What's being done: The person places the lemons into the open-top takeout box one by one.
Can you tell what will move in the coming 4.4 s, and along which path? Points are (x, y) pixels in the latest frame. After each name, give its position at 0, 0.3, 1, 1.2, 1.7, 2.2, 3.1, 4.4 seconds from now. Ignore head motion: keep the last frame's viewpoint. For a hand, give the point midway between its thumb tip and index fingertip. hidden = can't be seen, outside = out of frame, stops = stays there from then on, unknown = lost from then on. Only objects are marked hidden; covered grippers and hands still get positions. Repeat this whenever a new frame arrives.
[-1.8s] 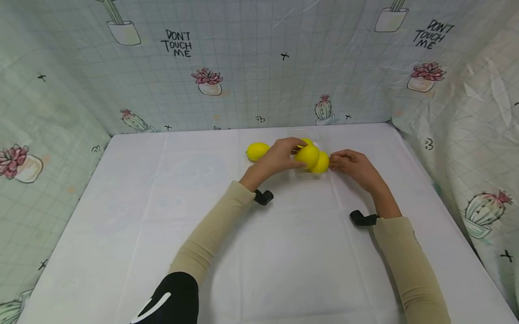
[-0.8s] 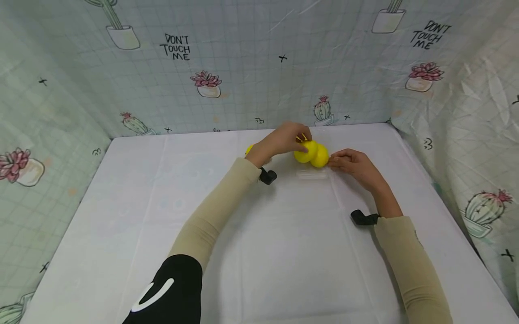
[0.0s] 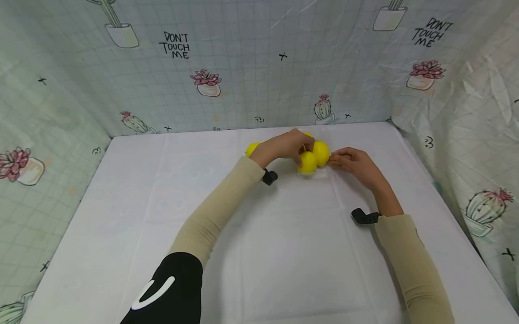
yellow lemon: (307, 162) (307, 165) (304, 147) (303, 148) (304, 149) (302, 137) (301, 137) (302, 149)
left hand: (306, 160) (308, 161) (304, 146) (303, 148) (303, 147) (302, 136) (300, 135) (301, 145)

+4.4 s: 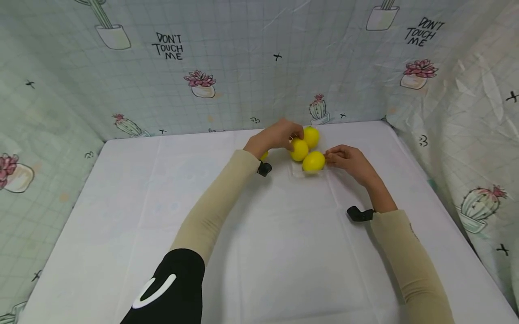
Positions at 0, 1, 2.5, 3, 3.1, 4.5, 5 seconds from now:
yellow lemon: (264, 157) (264, 157) (254, 156) (254, 156) (255, 156) (254, 150) (254, 150)
left hand: (297, 145) (259, 142) (251, 155) (253, 157) (254, 157) (255, 148) (255, 149)

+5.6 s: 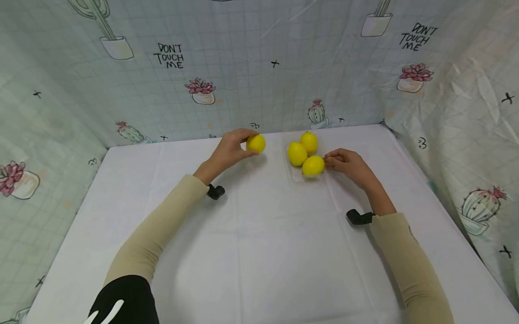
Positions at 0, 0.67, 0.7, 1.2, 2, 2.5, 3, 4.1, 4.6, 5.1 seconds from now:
yellow lemon: (256, 144) (286, 141) (289, 141) (310, 144) (313, 145) (317, 149) (315, 155) stops
left hand: (257, 145) (288, 141) (290, 140) (311, 144) (313, 145) (317, 147) (315, 156) (315, 150) (314, 149) (291, 140)

